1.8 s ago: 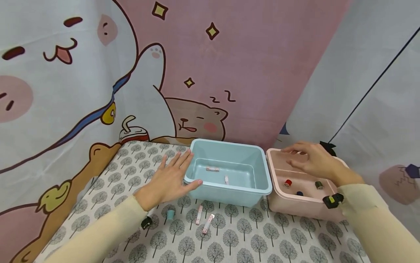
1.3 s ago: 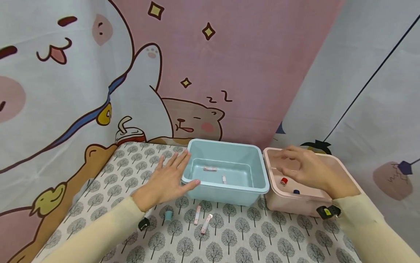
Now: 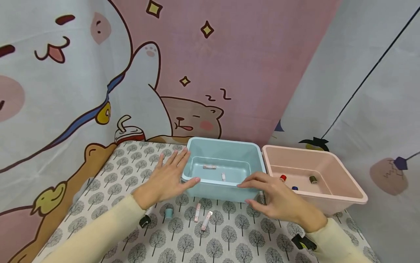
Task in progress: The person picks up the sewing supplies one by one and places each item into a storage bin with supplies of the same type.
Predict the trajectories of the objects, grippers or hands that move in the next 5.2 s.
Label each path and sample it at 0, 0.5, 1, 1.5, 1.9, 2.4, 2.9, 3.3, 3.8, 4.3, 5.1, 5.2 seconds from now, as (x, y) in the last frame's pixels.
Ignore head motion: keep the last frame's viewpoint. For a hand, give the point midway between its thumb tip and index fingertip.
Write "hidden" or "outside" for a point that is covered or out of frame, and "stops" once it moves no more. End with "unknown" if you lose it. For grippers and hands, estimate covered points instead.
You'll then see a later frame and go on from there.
pink and white needle case: (207, 221) (207, 221) (207, 221) (207, 221) (207, 221) (207, 221) (208, 224) (208, 223) (212, 217) (214, 211) (223, 183) (225, 179)
right hand: (248, 196) (233, 208) (220, 220) (212, 227) (208, 228) (207, 230) (210, 228) (211, 226) (214, 222) (217, 215) (226, 187) (227, 184)

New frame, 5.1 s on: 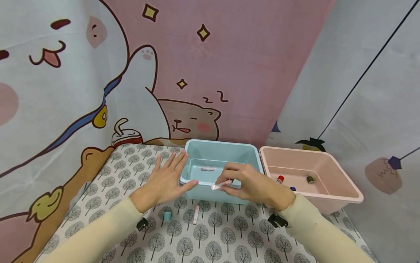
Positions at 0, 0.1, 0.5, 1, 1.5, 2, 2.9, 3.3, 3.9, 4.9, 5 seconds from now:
pink and white needle case: (221, 185) (223, 181) (227, 166) (228, 151) (230, 144) (229, 143) (222, 171) stops
right hand: (224, 189) (225, 186) (229, 169) (230, 153) (232, 145) (231, 144) (230, 147) (229, 155) (226, 172) (215, 201) (214, 204)

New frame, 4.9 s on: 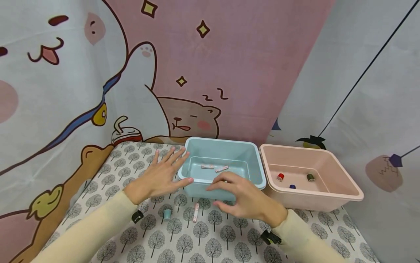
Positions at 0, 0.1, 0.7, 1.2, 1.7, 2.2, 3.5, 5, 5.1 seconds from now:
pink and white needle case: (196, 213) (196, 213) (196, 213) (196, 213) (196, 213) (196, 213) (201, 217) (219, 186) (222, 182)
right hand: (215, 199) (214, 202) (205, 217) (202, 219) (199, 220) (196, 222) (204, 220) (221, 191) (224, 186)

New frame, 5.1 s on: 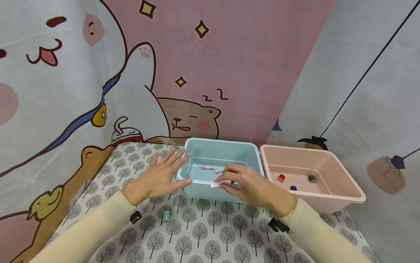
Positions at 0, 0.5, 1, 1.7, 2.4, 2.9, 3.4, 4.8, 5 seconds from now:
pink and white needle case: (220, 183) (231, 164) (237, 152) (240, 144) (235, 174) stops
right hand: (223, 188) (234, 167) (240, 153) (242, 146) (241, 150) (234, 164) (223, 182) (201, 213) (197, 216)

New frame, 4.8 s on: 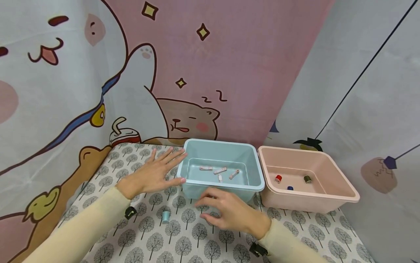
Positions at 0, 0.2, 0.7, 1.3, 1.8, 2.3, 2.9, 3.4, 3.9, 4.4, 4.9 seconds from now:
light blue thread spool: (165, 216) (165, 216) (165, 216) (165, 216) (165, 216) (165, 216) (170, 217) (172, 218) (174, 219) (180, 219) (190, 215)
right hand: (201, 213) (198, 216) (188, 218) (175, 220) (169, 222) (170, 223) (172, 222) (173, 224) (174, 225) (181, 224) (191, 220)

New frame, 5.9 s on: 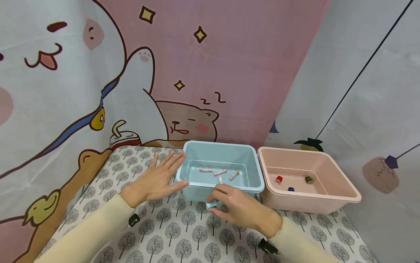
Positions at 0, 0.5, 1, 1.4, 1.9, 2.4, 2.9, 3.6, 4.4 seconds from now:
light blue thread spool: (211, 205) (232, 192) (247, 179) (258, 169) (270, 159) (280, 153) (283, 152) hidden hidden
right hand: (213, 209) (235, 196) (249, 183) (260, 172) (273, 161) (281, 157) stops

